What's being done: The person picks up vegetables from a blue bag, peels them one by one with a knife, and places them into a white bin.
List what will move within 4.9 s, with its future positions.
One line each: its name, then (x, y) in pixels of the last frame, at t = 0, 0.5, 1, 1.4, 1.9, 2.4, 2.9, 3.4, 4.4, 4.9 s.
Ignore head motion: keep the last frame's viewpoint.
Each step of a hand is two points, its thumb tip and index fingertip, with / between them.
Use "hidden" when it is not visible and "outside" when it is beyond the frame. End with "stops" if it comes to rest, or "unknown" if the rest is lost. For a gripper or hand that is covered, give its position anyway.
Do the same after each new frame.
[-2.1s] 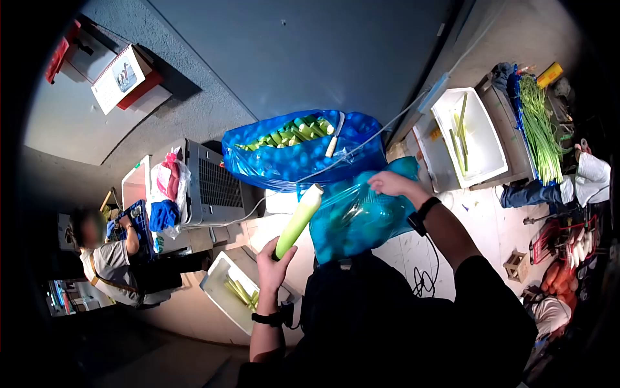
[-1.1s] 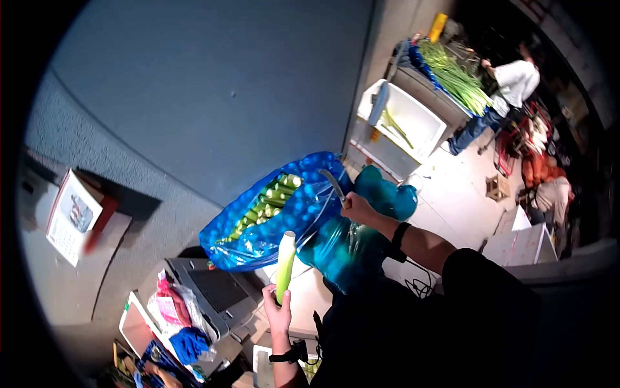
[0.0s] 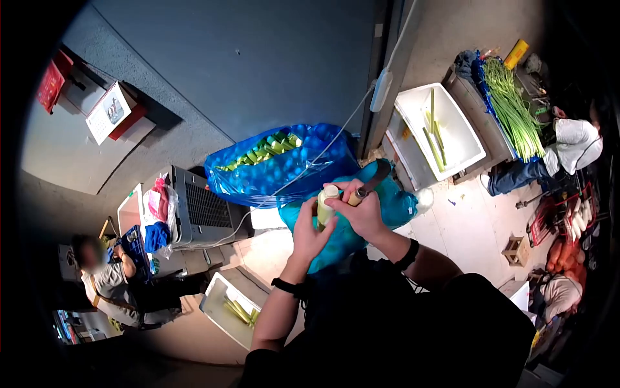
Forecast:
curved knife with wooden handle: (370, 184) (390, 181) (400, 176) (422, 177) (441, 181) (477, 187) (452, 163) (316, 223) (223, 261) (231, 238)
pale green vegetable shoot: (326, 207) (354, 185) (378, 184) (398, 185) (416, 186) (425, 185) (394, 187) (294, 256) (220, 278) (201, 305)
left hand: (336, 219)/(322, 201) (361, 199)/(349, 187) (383, 201)/(373, 190) (402, 198)/(394, 192) (420, 200)/(415, 189) (427, 199)/(428, 188) (402, 207)/(395, 193) (307, 259)/(296, 245) (225, 291)/(224, 280) (188, 304)/(183, 293)
right hand: (330, 202)/(345, 200) (400, 190)/(407, 181) (414, 186)/(421, 183) (432, 189)/(438, 187) (448, 190)/(453, 191) (473, 187)/(475, 189) (434, 186)/(430, 175) (325, 233)/(324, 226) (228, 269)/(230, 261) (241, 257)/(243, 254)

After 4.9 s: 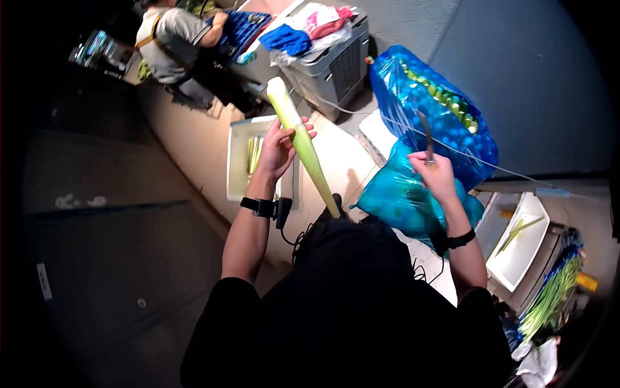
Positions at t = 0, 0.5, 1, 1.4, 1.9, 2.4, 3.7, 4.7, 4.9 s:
curved knife with wooden handle: (429, 144) (291, 150) (284, 151) (352, 159) (443, 235) (447, 229) (440, 235) (498, 151) (484, 149)
pale green vegetable shoot: (302, 144) (261, 162) (230, 173) hidden hidden hidden hidden hidden hidden
green vegetable shoot: hidden hidden hidden hidden hidden hidden (469, 85) (469, 151) (455, 150)
left hand: (292, 129)/(296, 113) (263, 160)/(269, 157) (235, 174)/(242, 180) (261, 173)/(265, 177) (351, 146)/(350, 149) (430, 108)/(428, 106) (472, 92)/(476, 82) (467, 145)/(477, 130) (458, 146)/(468, 131)
right hand: (410, 162)/(407, 160) (285, 174)/(290, 175) (285, 169)/(290, 169) (344, 174)/(350, 184) (429, 240)/(426, 247) (439, 224)/(433, 231) (430, 232)/(422, 239) (472, 154)/(480, 148) (459, 151)/(469, 145)

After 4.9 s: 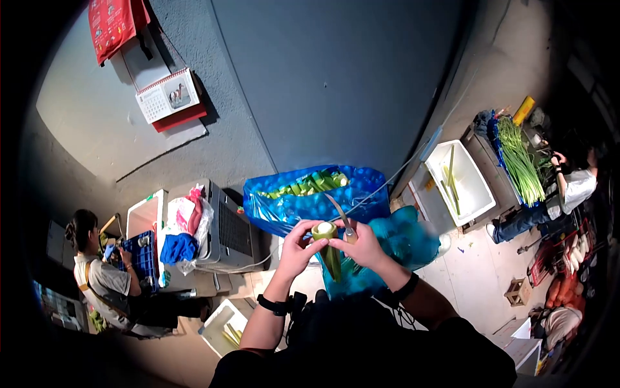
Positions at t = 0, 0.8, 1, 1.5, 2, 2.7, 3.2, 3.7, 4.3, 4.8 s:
curved knife with wooden handle: (344, 219) (401, 214) (485, 235) (530, 202) (446, 222) (383, 217) (400, 194) (394, 202) (475, 173) (507, 194)
green vegetable shoot: (327, 244) (272, 235) (272, 234) (315, 237) (373, 245) (374, 236) (375, 229) (378, 235) (343, 232) (321, 231)
green vegetable husk: hidden (376, 223) (444, 214) (507, 185) hidden hidden hidden hidden hidden hidden
pale green vegetable husk: hidden hidden hidden hidden hidden hidden hidden (385, 222) (426, 215) (479, 181)
left hand: (326, 242)/(323, 224) (248, 220)/(246, 210) (240, 219)/(240, 211) (283, 222)/(280, 214) (344, 228)/(340, 218) (360, 220)/(359, 202) (379, 229)/(372, 212) (380, 239)/(375, 220) (322, 228)/(315, 214) (278, 236)/(275, 227)
right hand: (330, 243)/(334, 228) (375, 229)/(382, 215) (451, 227)/(464, 218) (512, 206)/(522, 206) (435, 230)/(437, 236) (379, 250)/(372, 237) (387, 223)/(381, 202) (386, 230)/(382, 217) (453, 191)/(452, 185) (491, 203)/(497, 202)

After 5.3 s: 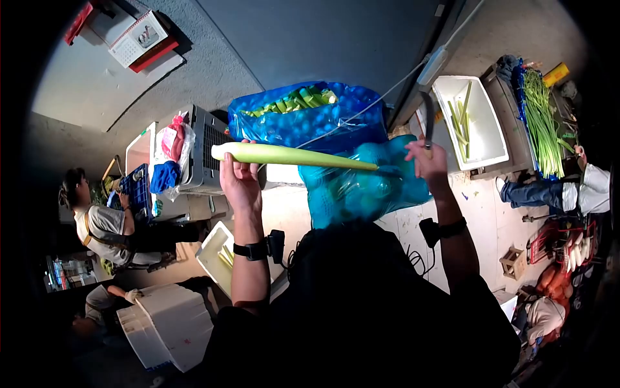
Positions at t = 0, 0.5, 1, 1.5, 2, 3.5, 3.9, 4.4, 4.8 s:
curved knife with wooden handle: (429, 128) (373, 129) (298, 137) (277, 141) (274, 133) (278, 111) (351, 124) (473, 163) (490, 173)
green vegetable shoot: (291, 156) (267, 170) (221, 217) (199, 233) (200, 220) (273, 113) (344, 122) (463, 159) (458, 156)
left hand: (224, 155)/(234, 143) (202, 188)/(214, 173) (187, 246)/(183, 238) (197, 238)/(185, 234) (208, 219)/(192, 216) (282, 120)/(282, 109) (352, 133)/(350, 126) (462, 166)/(462, 159) (461, 164)/(459, 158)
right hand: (411, 145)/(407, 149) (354, 158)/(352, 155) (301, 166)/(301, 164) (290, 160)/(292, 161) (279, 150)/(293, 149) (292, 119)/(300, 120) (365, 132)/(377, 138) (483, 170)/(487, 174) (488, 177)/(492, 184)

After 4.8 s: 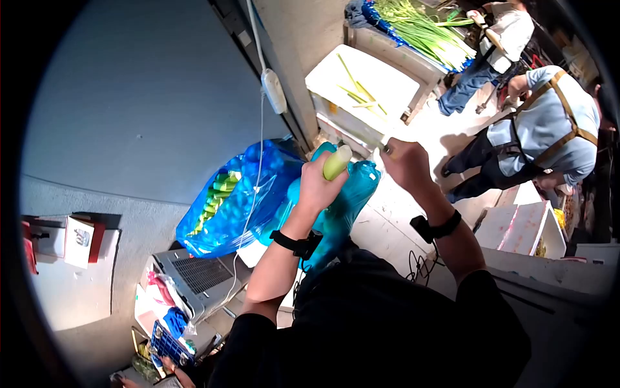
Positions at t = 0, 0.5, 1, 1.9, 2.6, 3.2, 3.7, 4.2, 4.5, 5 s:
curved knife with wooden handle: (380, 146) (385, 124) (332, 164) (220, 309) (220, 294) (301, 222) (313, 225) (316, 247) (318, 249) (295, 221)
green vegetable shoot: (335, 164) (333, 187) (298, 191) (278, 369) hidden hidden hidden hidden hidden hidden
long green vegetable shoot: hidden hidden hidden hidden hidden hidden hidden hidden (221, 204) (193, 203)
left hand: (343, 168)/(338, 164) (344, 190)/(336, 181) (307, 196)/(300, 187) (280, 370)/(287, 368) (265, 344)/(269, 343) (248, 293)/(250, 292) (212, 219)/(211, 216) (221, 200)/(219, 204) (220, 196)/(217, 200) (186, 205)/(183, 205)
right hand: (380, 152)/(389, 153) (396, 141)/(402, 144) (321, 180)/(325, 172) (232, 328)/(235, 325) (233, 319)/(237, 317) (300, 241)/(304, 238) (313, 244)/(317, 237) (310, 264)/(317, 256) (312, 267)/(320, 259) (298, 234)/(299, 231)

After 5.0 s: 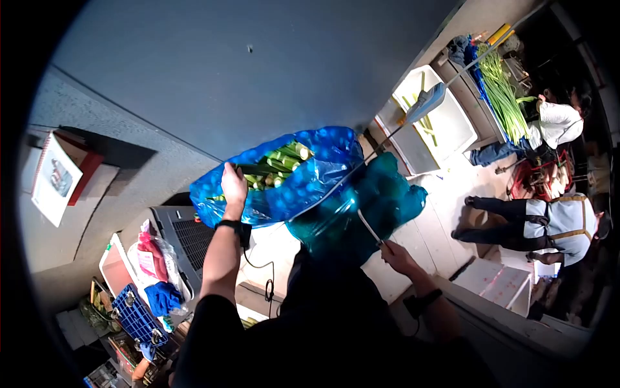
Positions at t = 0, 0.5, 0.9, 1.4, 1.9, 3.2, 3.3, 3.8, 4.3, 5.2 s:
curved knife with wooden handle: (374, 234) (320, 158) (323, 168) (323, 168) (323, 168) (323, 168) (323, 168) (323, 168) hidden hidden
long green vegetable shoot: (250, 170) (213, 223) (271, 169) (403, 205) (398, 229) (313, 234) (325, 231) (385, 257) (372, 240) (372, 242)
long dark green husk: hidden hidden hidden hidden hidden (539, 190) (499, 146) hidden hidden hidden
left hand: (238, 169)/(233, 166) (181, 269)/(180, 266) (218, 238)/(221, 228) (354, 270)/(356, 259) (367, 280)/(361, 284) (311, 294)/(307, 293) (321, 293)/(316, 292) (350, 319)/(355, 310) (352, 290)/(350, 288) (352, 290)/(359, 285)
right hand: (382, 250)/(380, 246) (314, 175)/(324, 166) (297, 218)/(290, 196) (393, 238)/(387, 228) (388, 260)/(382, 247) (513, 170)/(520, 165) (460, 175)/(471, 172) (381, 289)/(361, 271) (365, 266)/(361, 255) (371, 264)/(363, 251)

